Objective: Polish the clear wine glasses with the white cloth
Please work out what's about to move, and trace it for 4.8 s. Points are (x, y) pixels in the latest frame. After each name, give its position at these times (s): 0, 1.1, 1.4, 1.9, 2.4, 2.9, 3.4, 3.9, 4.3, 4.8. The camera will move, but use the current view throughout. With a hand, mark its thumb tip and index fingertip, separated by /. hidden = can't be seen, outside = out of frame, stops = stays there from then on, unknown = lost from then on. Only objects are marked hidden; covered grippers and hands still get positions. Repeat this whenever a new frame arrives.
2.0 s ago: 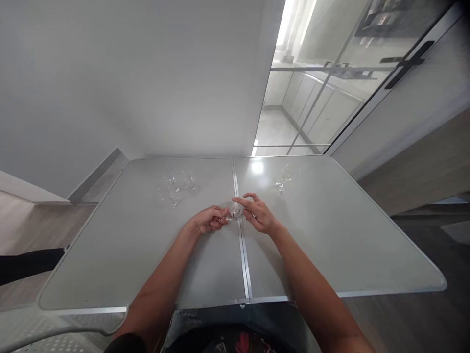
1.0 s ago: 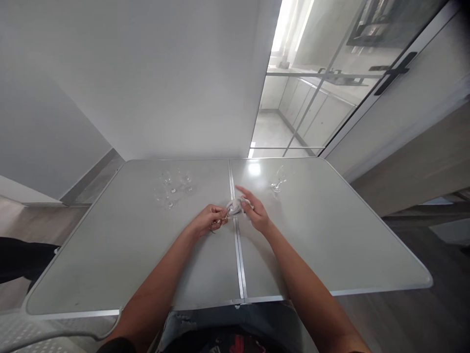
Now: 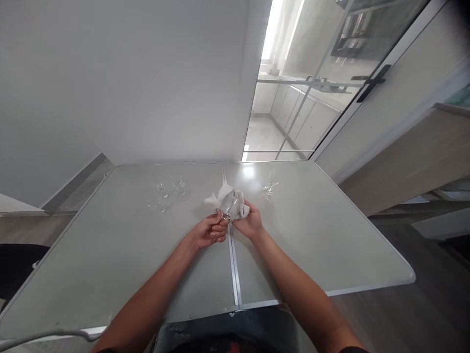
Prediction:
white cloth: (231, 200) (239, 199) (221, 213) (222, 217) (221, 214) (223, 223) (225, 225) (225, 222) (224, 224) (228, 227)
clear wine glass: (229, 207) (231, 208) (218, 203) (220, 204) (218, 201) (218, 207) stops
left hand: (224, 210)/(221, 226) (225, 213)/(222, 224) (221, 209)/(223, 213) (220, 211)/(220, 216) (220, 211)/(221, 208) (215, 205)/(217, 197) (213, 206)/(218, 196) (212, 208)/(214, 195) stops
right hand: (241, 196)/(230, 200) (242, 195)/(238, 203) (224, 204)/(219, 201) (224, 212)/(220, 214) (221, 213)/(218, 210) (222, 215)/(218, 219) (223, 212)/(220, 221) (226, 216)/(225, 215) (229, 215)/(223, 220) (228, 215)/(224, 225)

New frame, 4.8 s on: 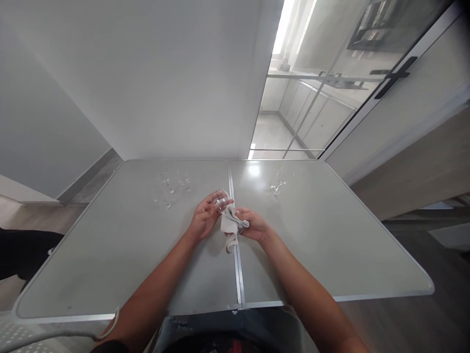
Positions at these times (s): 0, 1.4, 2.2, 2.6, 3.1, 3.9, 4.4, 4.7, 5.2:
white cloth: (232, 225) (232, 208) (232, 207) (228, 212) (229, 206) (227, 208) (227, 213) (228, 214) (304, 196)
clear wine glass: (222, 204) (220, 202) (212, 210) (205, 207) (204, 206) (200, 205) (215, 206) (218, 206) (330, 184)
left hand: (216, 207)/(221, 193) (220, 207)/(218, 193) (228, 208)/(225, 204) (220, 203)/(217, 202) (219, 202)/(216, 201) (217, 201)/(212, 200) (224, 207)/(224, 203) (228, 209)/(229, 202) (223, 206)/(223, 201)
right hand: (233, 213)/(229, 222) (233, 206)/(232, 208) (229, 202)/(227, 202) (229, 207)/(226, 206) (231, 205)/(226, 205) (229, 208)/(225, 208) (228, 215)/(224, 204) (228, 213)/(225, 210) (301, 182)/(301, 181)

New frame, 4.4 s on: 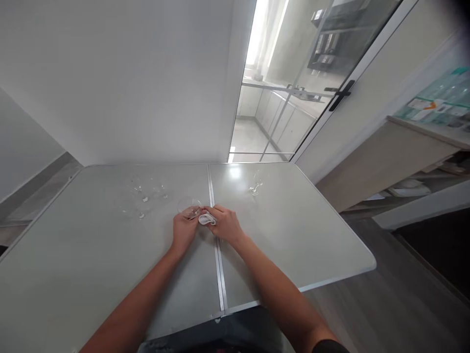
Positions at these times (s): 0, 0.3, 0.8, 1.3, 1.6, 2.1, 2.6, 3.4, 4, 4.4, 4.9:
white cloth: (207, 219) (209, 220) (278, 196) (277, 196) (276, 196) (276, 196) (263, 219) (211, 231) (218, 220) (211, 220) (222, 212)
clear wine glass: (194, 213) (197, 213) (298, 185) (283, 183) (277, 182) (277, 182) (271, 184) stops
left hand: (204, 213)/(204, 209) (208, 215)/(209, 207) (203, 212)/(203, 207) (204, 212)/(205, 217) (204, 212)/(205, 217) (204, 212)/(205, 216) (212, 214)/(214, 213) (204, 216)/(203, 209) (202, 208)/(200, 200) (209, 216)/(207, 208) (171, 204)/(163, 201)
right hand: (208, 221)/(203, 210) (208, 219)/(205, 216) (275, 184)/(275, 183) unknown

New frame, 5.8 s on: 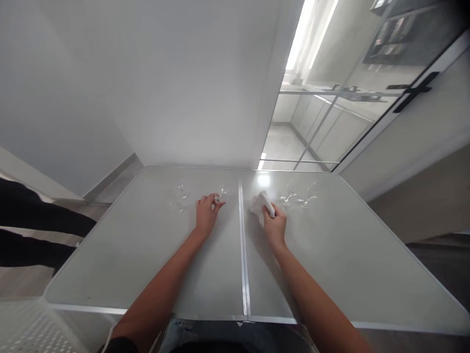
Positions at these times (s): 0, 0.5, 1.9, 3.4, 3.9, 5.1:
white cloth: (262, 205) (249, 214) (242, 233) (253, 221) (247, 227) (249, 209)
clear wine glass: (220, 195) (238, 215) (237, 233) (247, 221) (243, 228) (247, 208)
left hand: (222, 202)/(219, 197) (231, 220)/(231, 210) (234, 232)/(226, 244) (239, 226)/(239, 220) (237, 228)/(233, 240) (241, 218)/(237, 227)
right hand: (263, 207)/(261, 204) (252, 216)/(252, 199) (252, 236)/(239, 222) (257, 209)/(254, 203) (255, 224)/(244, 214) (256, 209)/(247, 205)

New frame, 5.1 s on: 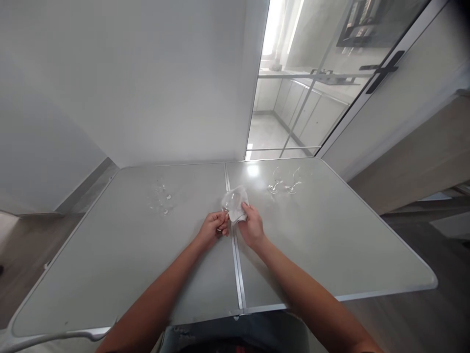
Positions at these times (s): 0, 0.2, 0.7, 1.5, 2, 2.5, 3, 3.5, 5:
white cloth: (236, 204) (227, 197) (236, 206) (232, 213) (231, 209) (223, 218) (231, 212) (223, 224) (229, 231)
clear wine glass: (231, 204) (227, 203) (234, 209) (230, 218) (231, 207) (218, 204) (227, 207) (216, 210) (216, 211)
left hand: (228, 214)/(225, 224) (229, 216)/(224, 227) (229, 219)/(224, 230) (229, 226)/(227, 228) (229, 216)/(228, 227) (221, 214)/(221, 226) (219, 212)/(219, 208) (219, 212)/(216, 200) (213, 213)/(218, 202)
right hand: (243, 203)/(234, 200) (231, 219)/(223, 204) (245, 200)/(237, 206) (235, 221)/(225, 217) (242, 201)/(237, 207) (226, 218)/(224, 224) (231, 211)/(231, 204) (222, 222)/(219, 219) (225, 218)/(222, 227)

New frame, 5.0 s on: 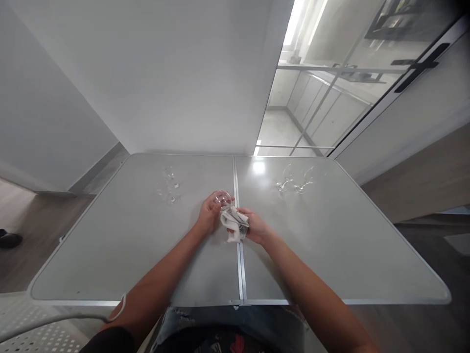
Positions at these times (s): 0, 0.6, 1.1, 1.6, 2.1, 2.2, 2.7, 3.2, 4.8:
white cloth: (234, 224) (232, 220) (242, 207) (234, 215) (236, 211) (232, 215) (240, 209) (237, 210) (290, 217)
clear wine glass: (223, 203) (222, 203) (216, 199) (217, 209) (211, 206) (210, 206) (208, 201) (222, 205) (287, 195)
left hand: (220, 204)/(226, 194) (224, 205)/(224, 194) (213, 198)/(215, 189) (233, 208)/(227, 200) (229, 203)/(225, 203) (229, 203)/(224, 203) (221, 198)/(218, 198) (231, 208)/(232, 202) (231, 204)/(234, 208)
right hand: (232, 210)/(228, 219) (233, 210)/(232, 216) (251, 194)/(245, 199) (236, 204)/(232, 199) (239, 209)/(233, 199) (238, 209)/(233, 200) (244, 206)/(237, 205) (232, 209)/(231, 205) (285, 204)/(292, 206)

